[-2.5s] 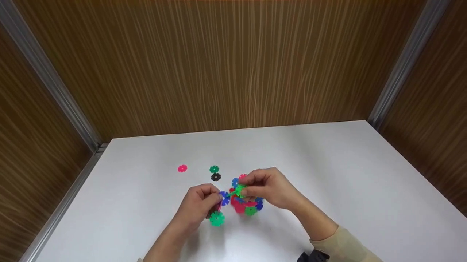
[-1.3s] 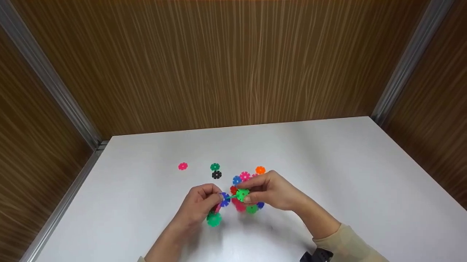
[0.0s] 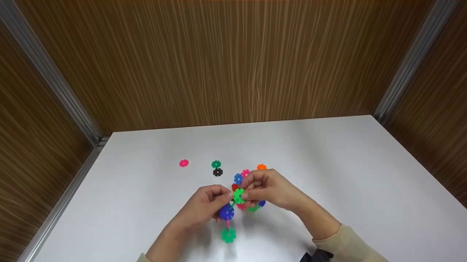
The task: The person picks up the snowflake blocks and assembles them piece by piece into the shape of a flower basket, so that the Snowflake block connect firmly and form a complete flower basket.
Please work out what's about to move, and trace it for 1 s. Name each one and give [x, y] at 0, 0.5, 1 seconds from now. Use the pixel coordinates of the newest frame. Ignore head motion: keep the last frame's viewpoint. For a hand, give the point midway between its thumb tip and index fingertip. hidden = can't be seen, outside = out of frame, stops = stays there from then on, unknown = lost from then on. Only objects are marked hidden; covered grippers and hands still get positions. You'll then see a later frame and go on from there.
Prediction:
right hand: [247, 192] [267, 162] unknown

